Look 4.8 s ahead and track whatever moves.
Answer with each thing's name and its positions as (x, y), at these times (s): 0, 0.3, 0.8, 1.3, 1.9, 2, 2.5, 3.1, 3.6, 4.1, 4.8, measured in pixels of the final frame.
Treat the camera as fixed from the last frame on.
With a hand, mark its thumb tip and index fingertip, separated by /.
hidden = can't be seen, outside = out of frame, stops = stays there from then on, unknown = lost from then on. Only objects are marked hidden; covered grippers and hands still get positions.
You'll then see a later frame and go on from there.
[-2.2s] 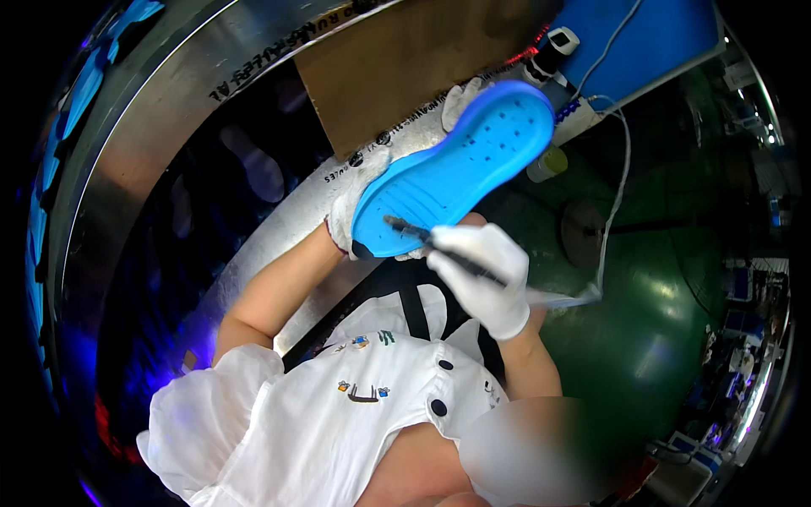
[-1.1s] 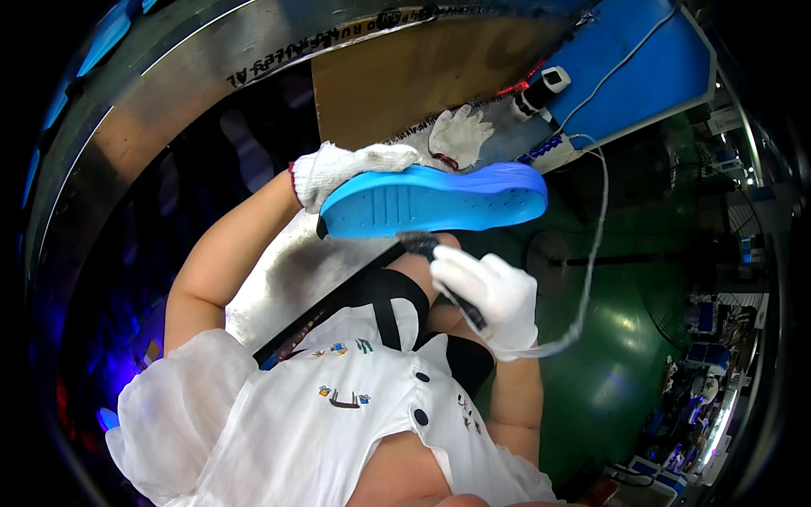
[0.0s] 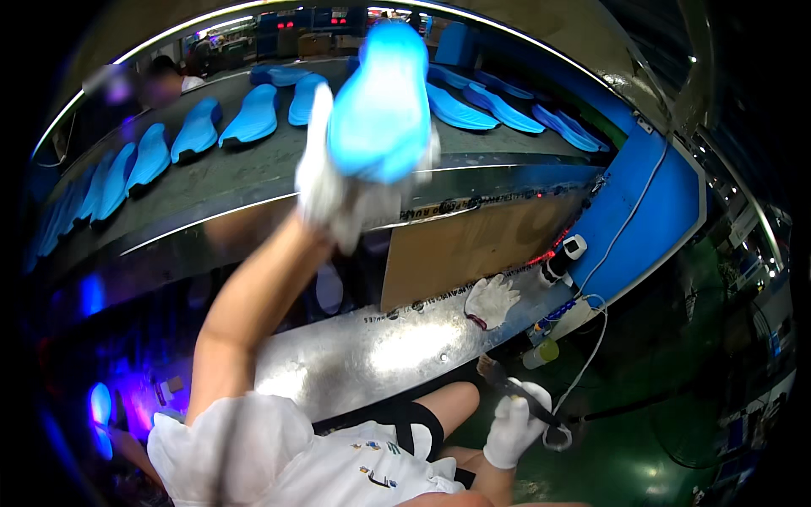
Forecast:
black glue brush with hose: (517, 393) (504, 390) (491, 386) (494, 386) (473, 364) (469, 358) (476, 368) (460, 372) (447, 383) (443, 388) (432, 399)
blue shoe sole: (305, 99) (305, 99) (343, 105) (404, 358) (432, 344) (446, 345) (453, 340) (449, 338) (442, 332) (451, 334) (457, 345)
left hand: (352, 110)/(427, 121) (415, 128)/(423, 123) (368, 146)/(371, 127) (386, 402)/(387, 393) (396, 344)/(437, 363) (400, 345)/(445, 359) (387, 340)/(450, 360) (382, 344)/(439, 361) (388, 332)/(437, 349) (386, 321)/(443, 347) (399, 324)/(439, 346)
right hand: (524, 398)/(528, 384) (502, 395)/(510, 381) (488, 390)/(495, 379) (495, 385)/(501, 377) (466, 363)/(472, 359) (457, 350)/(465, 344) (460, 359)/(467, 352) (443, 374)/(451, 364) (434, 378)/(442, 372) (421, 389)/(429, 380) (431, 407)/(424, 393)

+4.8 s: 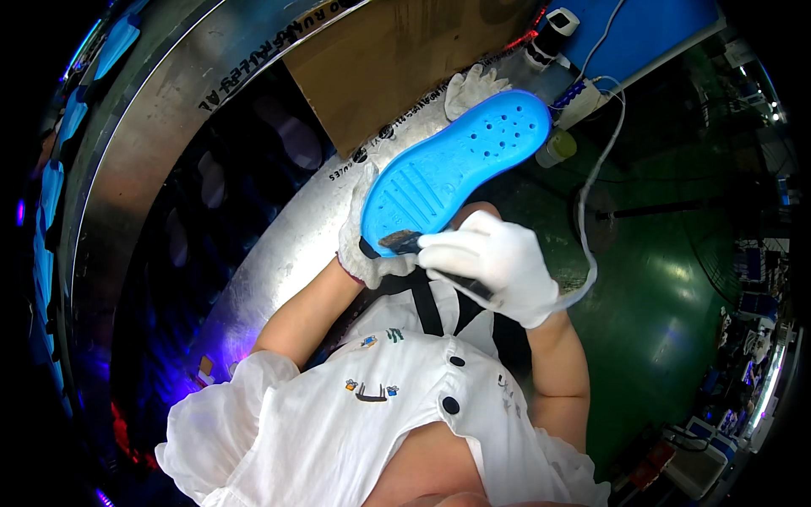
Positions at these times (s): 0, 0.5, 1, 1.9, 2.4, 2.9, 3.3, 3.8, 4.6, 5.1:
black glue brush with hose: (441, 264) (429, 288) (452, 288) (514, 239) (519, 219) (519, 208) (522, 201) (489, 207) (482, 199) (455, 250)
blue shoe sole: (450, 171) (461, 196) (458, 192) (437, 146) hidden hidden hidden hidden hidden hidden
blue shoe sole: (92, 84) (92, 84) (92, 84) (92, 84) (92, 84) (169, 5) (381, 193) (393, 172) (430, 165) (421, 155)
left hand: (366, 169)/(428, 176) (379, 152)/(420, 169) (399, 148)/(419, 166) (335, 139)/(367, 129) outside (184, 52)/(167, 41) (395, 255)/(387, 247) (354, 183)/(408, 183) (373, 185)/(449, 202) (401, 179)/(453, 182)
right hand: (444, 272)/(427, 260) (424, 289)/(416, 273) (456, 292)/(440, 268) (497, 240)/(499, 218) (495, 228)/(502, 204) (505, 213)/(509, 196) (513, 205)/(520, 187) (487, 205)/(491, 195) (462, 194)/(470, 182) (429, 245)/(433, 231)

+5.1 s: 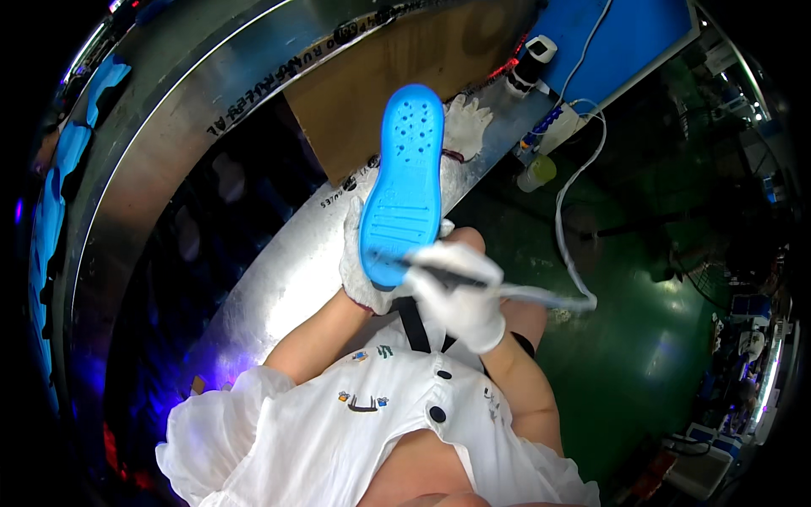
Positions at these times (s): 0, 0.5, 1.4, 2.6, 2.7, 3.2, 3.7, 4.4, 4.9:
black glue brush with hose: (437, 273) (415, 292) (439, 280) (432, 286) (490, 280) (483, 268) (477, 258) (500, 228) (470, 236)
blue shoe sole: (405, 185) (415, 186) (445, 229) (417, 173) (382, 173) hidden hidden hidden hidden
blue shoe sole: (81, 104) (81, 104) (81, 104) (81, 104) (81, 104) (81, 104) (118, 60) (371, 222) (381, 203)
left hand: (387, 208)/(436, 210) (347, 182)/(424, 192) (416, 185)/(427, 202) (363, 164)/(427, 163) (314, 173)/(403, 177) outside (139, 93)/(134, 84) (387, 286)/(375, 280) (343, 215)/(401, 214)
right hand: (412, 269)/(416, 255) (401, 295)/(403, 281) (430, 290)/(428, 274) (421, 283)/(419, 269) (461, 287)/(473, 261) (467, 278)/(472, 253) (466, 269)/(471, 249) (496, 231)/(501, 218) (467, 234)/(469, 226)

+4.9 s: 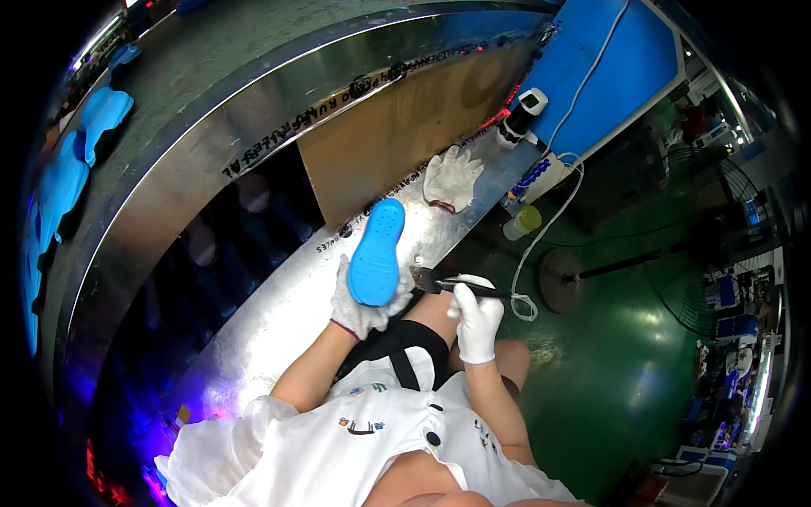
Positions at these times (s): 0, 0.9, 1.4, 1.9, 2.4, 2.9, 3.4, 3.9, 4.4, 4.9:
black glue brush with hose: (461, 286) (400, 327) (414, 324) (433, 313) (436, 310) (416, 355) (434, 359) (454, 350) (496, 337) (476, 313)
blue shoe sole: (376, 252) (404, 249) (405, 252) (406, 245) (416, 250) (432, 281) (424, 285) (415, 268) (379, 174) hidden
blue shoe sole: (105, 117) (105, 117) (105, 117) (105, 117) (105, 117) (105, 117) (105, 117) (105, 117) (105, 117) (129, 65)
left hand: (337, 261)/(393, 262) (340, 264)/(410, 260) (346, 264)/(409, 264) (366, 247)/(412, 251) (348, 232)/(413, 232) (391, 229)/(419, 252) (402, 233)/(411, 250) (384, 212)/(397, 226) (304, 130)/(375, 126) (202, 55)/(197, 28)
right hand: (458, 285)/(459, 277) (393, 325)/(395, 311) (402, 320)/(403, 308) (417, 316)/(423, 306) (416, 316)/(421, 303) (406, 356)/(397, 339) (425, 357)/(419, 342) (448, 357)/(445, 342) (469, 358)/(486, 325) (458, 318)/(459, 302)

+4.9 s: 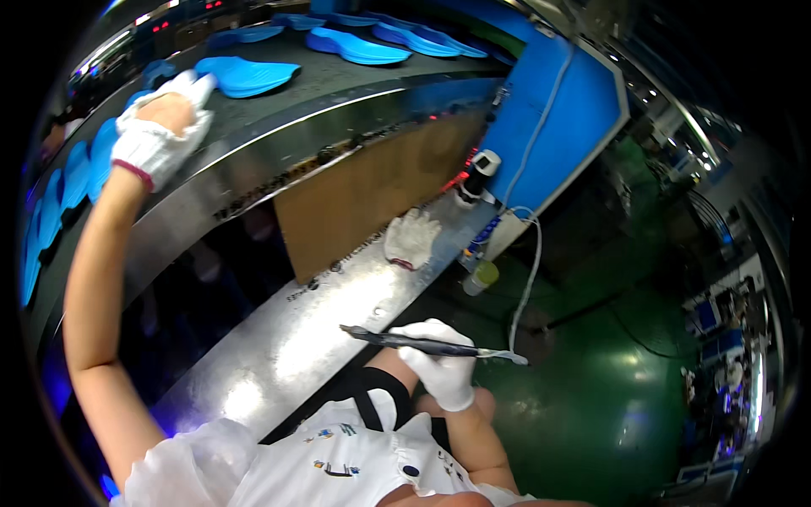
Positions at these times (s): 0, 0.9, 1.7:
black glue brush with hose: (418, 343) (429, 336) (385, 317)
blue shoe sole: (142, 100) (320, 290) (370, 300)
left hand: (204, 111)/(201, 86) (325, 370)/(318, 361) (327, 305)/(376, 310)
right hand: (403, 349)/(402, 334) (420, 336)/(425, 323) (378, 317)/(385, 310)

